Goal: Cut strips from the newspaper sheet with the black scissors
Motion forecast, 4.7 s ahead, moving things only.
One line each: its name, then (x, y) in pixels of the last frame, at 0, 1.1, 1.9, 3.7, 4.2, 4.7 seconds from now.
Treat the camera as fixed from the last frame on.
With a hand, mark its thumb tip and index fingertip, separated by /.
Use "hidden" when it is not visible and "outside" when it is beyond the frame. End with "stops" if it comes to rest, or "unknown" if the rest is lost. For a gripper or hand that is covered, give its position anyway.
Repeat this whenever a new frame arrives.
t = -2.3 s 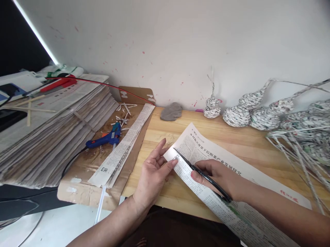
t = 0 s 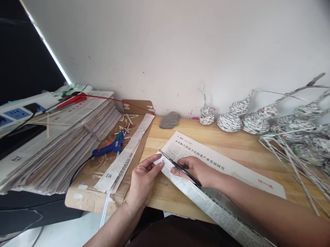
black scissors: (179, 167) (228, 191) (211, 164) (237, 168) stops
folded newspaper strip: (209, 206) (176, 207) (208, 197) (225, 192) (222, 187) (220, 182)
left hand: (164, 161)/(161, 155) (139, 169)/(136, 162) (181, 139)/(175, 135) unknown
right hand: (169, 173)/(186, 174) (236, 198)/(232, 196) (200, 169)/(204, 174) (220, 172)/(221, 170) unknown

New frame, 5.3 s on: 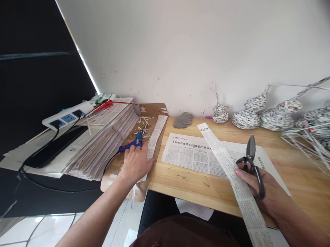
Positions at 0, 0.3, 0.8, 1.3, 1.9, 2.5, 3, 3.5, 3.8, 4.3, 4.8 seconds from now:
black scissors: (251, 163) (249, 165) (248, 166) (248, 166) (248, 165) (247, 165) (249, 164) (229, 167) (244, 169) (230, 188) (244, 205)
folded newspaper strip: (235, 176) (234, 179) (233, 179) (233, 179) (233, 178) (231, 178) (237, 182) (223, 176) (207, 167) (201, 166) (183, 158)
left hand: (151, 157)/(146, 142) (150, 155)/(147, 141) (153, 154)/(149, 138) (151, 153)/(146, 139) (149, 153)/(145, 137) (151, 153)/(146, 137) (200, 172)/(202, 169) (218, 163)/(216, 156) (198, 139)/(194, 140) (187, 126)/(185, 127) unknown
right hand: (233, 169)/(236, 170) (232, 169)/(234, 171) (232, 170)/(235, 174) (231, 170)/(234, 174) (232, 170)/(235, 174) (231, 170)/(234, 174) (234, 170)/(236, 173) (219, 173)/(217, 179) (223, 168)/(223, 174) (213, 189)/(222, 194) (221, 208)/(232, 215)

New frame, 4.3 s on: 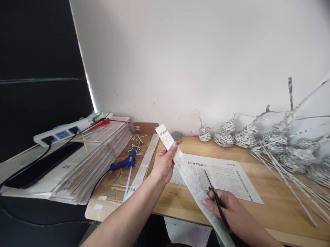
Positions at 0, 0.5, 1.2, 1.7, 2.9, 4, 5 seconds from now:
black scissors: (216, 198) (227, 212) (221, 220) (227, 229) (221, 225) (230, 225) (235, 228)
folded newspaper strip: (191, 178) (175, 172) (178, 166) (178, 161) (181, 168) (185, 168) (180, 167)
right hand: (202, 200)/(210, 205) (209, 217)/(219, 225) (210, 232)/(221, 235) (227, 232)/outside (222, 223)/(204, 239) (233, 213)/outside (232, 227)/outside

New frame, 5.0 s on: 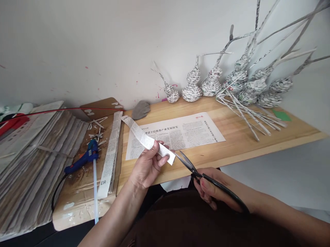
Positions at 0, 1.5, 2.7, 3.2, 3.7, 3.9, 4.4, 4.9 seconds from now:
black scissors: (201, 177) (197, 172) (197, 170) (189, 165) (182, 161) (179, 161) (174, 160) (174, 160)
folded newspaper strip: (146, 141) (157, 147) (156, 145) (157, 144) (150, 143) (149, 142) (146, 141) (148, 144)
left hand: (158, 142)/(161, 143) (167, 148)/(167, 147) (163, 144)/(164, 142) (155, 137)/(160, 137) (149, 136)/(154, 136) (143, 133)/(150, 131) (142, 134)/(147, 131) (141, 135)/(147, 133)
right hand: (197, 181)/(206, 196) (190, 167)/(191, 193) (191, 172)/(202, 194) (184, 168)/(193, 187) (178, 162)/(186, 183) (173, 167)/(181, 180) (166, 163)/(182, 182) (167, 163)/(182, 182)

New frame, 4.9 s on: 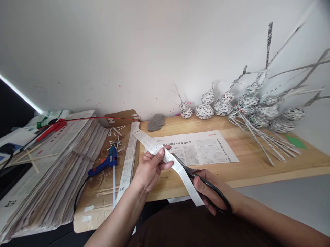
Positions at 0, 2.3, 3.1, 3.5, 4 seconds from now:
folded newspaper strip: (170, 158) (178, 163) (181, 171) (182, 172) (182, 175)
left hand: (166, 150)/(168, 148) (171, 152)/(173, 150) (172, 153)/(174, 153) (167, 149)/(171, 149) (174, 157)/(174, 155)
right hand: (192, 179)/(202, 199) (195, 176)/(201, 194) (192, 172)/(200, 199) (192, 179)/(201, 197) (191, 173)/(193, 199)

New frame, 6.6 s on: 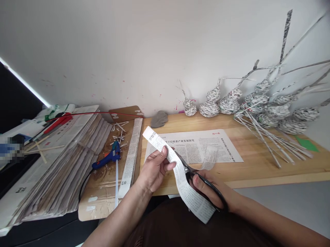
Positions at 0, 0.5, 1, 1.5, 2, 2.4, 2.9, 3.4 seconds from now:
folded newspaper strip: (181, 180) (182, 184) (186, 192) (180, 200) (183, 205) (179, 207) (178, 213) (178, 213)
left hand: (169, 148)/(172, 150) (175, 153)/(176, 153) (169, 149)/(173, 151) (175, 153)/(176, 153) (176, 155)/(176, 156) (179, 156)/(178, 156) (178, 156)/(178, 156) (175, 155)/(175, 154)
right hand: (191, 176)/(201, 193) (192, 171)/(197, 195) (191, 175)/(200, 196) (193, 171)/(197, 196) (190, 174)/(196, 196) (192, 173)/(198, 195) (190, 173)/(193, 197) (188, 176)/(196, 195)

